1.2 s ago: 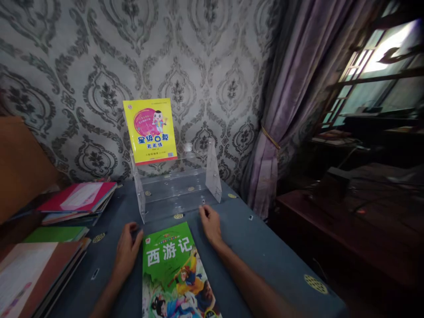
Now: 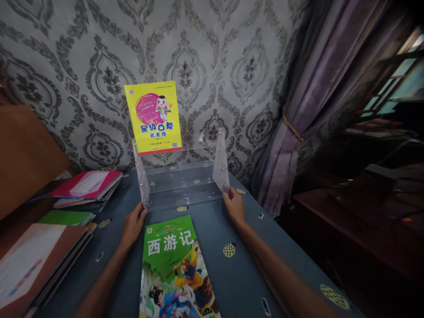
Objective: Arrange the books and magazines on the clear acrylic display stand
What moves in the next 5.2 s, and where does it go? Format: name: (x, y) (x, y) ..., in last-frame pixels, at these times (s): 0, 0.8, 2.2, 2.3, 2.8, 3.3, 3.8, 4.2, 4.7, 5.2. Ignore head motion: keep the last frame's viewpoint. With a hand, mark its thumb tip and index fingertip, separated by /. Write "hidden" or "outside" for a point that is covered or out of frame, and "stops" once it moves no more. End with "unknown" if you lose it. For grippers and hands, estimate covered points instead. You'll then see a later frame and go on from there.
green Journey to the West book: (175, 267) (172, 280) (173, 297) (171, 296) (169, 284) (163, 290) (161, 294) (166, 284) (166, 287) (170, 278)
left hand: (146, 209)/(148, 202) (150, 229)/(154, 227) outside outside (140, 242)/(148, 227) (137, 239)/(148, 225) (139, 240)/(150, 226) (140, 241)/(149, 227) (138, 247)/(148, 232) (139, 247)/(148, 234)
right hand: (224, 193)/(221, 190) (174, 238)/(164, 232) (182, 231)/(178, 220) (182, 234)/(178, 221) (157, 250)/(150, 239) outside outside outside/(175, 287) (184, 297)/(174, 267) (172, 229)/(173, 216)

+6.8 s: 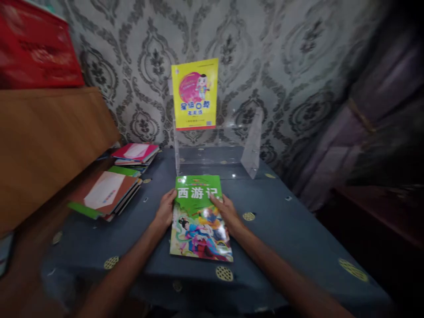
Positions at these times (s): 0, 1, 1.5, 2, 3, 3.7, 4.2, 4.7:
green Journey to the West book: (199, 215) (204, 205) (205, 202) (200, 213) (199, 213) (203, 217) (207, 197) (207, 196)
left hand: (180, 189)/(181, 190) (184, 194)/(184, 193) (188, 195)/(183, 189) (190, 197)/(193, 192) (205, 196)/(201, 191) (188, 204)/(179, 193) (178, 176)/(180, 177) (177, 188)/(178, 181)
right hand: (208, 194)/(206, 194) (218, 187)/(214, 186) (220, 188)/(214, 187) (216, 195)/(205, 184) (215, 203)/(207, 182) (214, 198)/(208, 193) (223, 187)/(213, 183) (229, 196)/(215, 188)

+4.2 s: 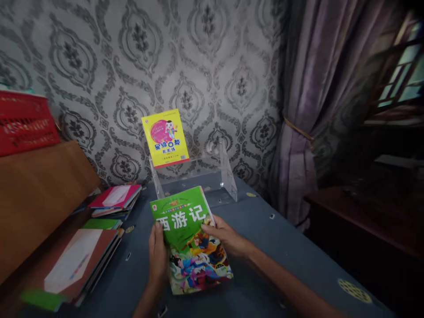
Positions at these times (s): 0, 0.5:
left hand: (157, 221)/(162, 220) (158, 236)/(160, 225)
right hand: (201, 227)/(193, 222) (207, 238)/(196, 228)

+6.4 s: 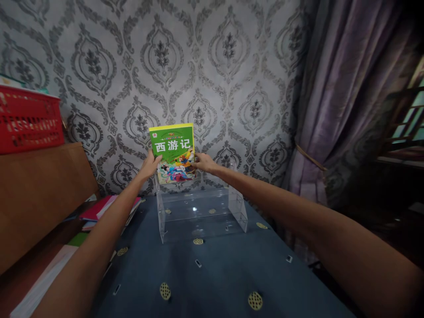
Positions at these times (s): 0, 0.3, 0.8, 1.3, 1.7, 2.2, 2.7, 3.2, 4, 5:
left hand: (161, 156)/(158, 150) (159, 154)/(159, 150) (158, 153)/(160, 151) (157, 154)/(160, 153) (158, 155)/(159, 153) (157, 156)/(160, 155) (158, 155)/(160, 154) (165, 160)/(165, 157) (159, 146)/(164, 151) (158, 147)/(161, 151)
right hand: (191, 165)/(191, 160) (191, 164)/(190, 160) (191, 157)/(190, 160) (191, 158)/(191, 160) (191, 160)/(192, 161) (192, 161)/(194, 165) (192, 158)/(192, 160) (191, 157)/(191, 161) (189, 145)/(188, 153) (184, 148)/(186, 155)

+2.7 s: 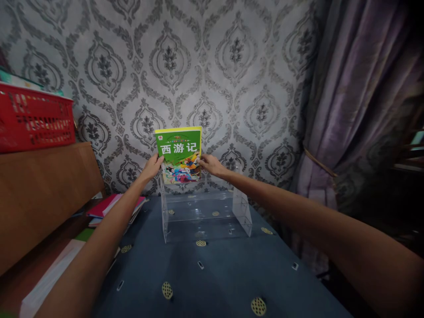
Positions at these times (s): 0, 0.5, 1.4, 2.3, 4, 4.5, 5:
left hand: (163, 156)/(166, 155) (170, 161)/(170, 158) (165, 147)/(169, 152) (164, 148)/(167, 152) (164, 150)/(165, 155) (154, 164)/(157, 170) (148, 226)/(151, 226)
right hand: (197, 160)/(197, 162) (196, 159)/(196, 163) (194, 147)/(193, 155) (190, 150)/(191, 157) (195, 159)/(196, 156) (199, 161)/(198, 159) (191, 221)/(186, 218)

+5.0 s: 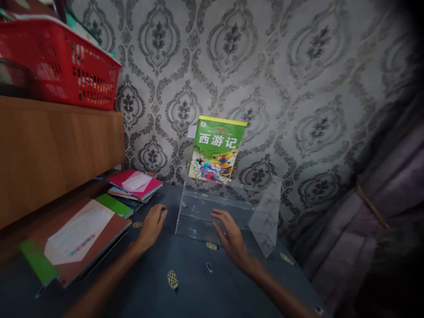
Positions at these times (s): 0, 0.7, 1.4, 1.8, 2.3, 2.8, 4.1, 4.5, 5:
brown and white picture puzzle book: (79, 231) (79, 231) (74, 231) (81, 233) (129, 289) (205, 317) (205, 317) outside outside
left hand: (166, 211)/(168, 212) (183, 164)/(186, 158) (124, 221)/(115, 208) (101, 257)/(98, 228) (146, 312)/(154, 278) outside/(221, 310) outside outside (194, 288)/(185, 303)
right hand: (214, 222)/(208, 216) (235, 164)/(237, 160) (176, 250)/(170, 239) (175, 268)/(167, 261) (181, 276)/(170, 259) (233, 296)/(225, 274) outside/(229, 291) outside/(229, 297) outside/(249, 301)

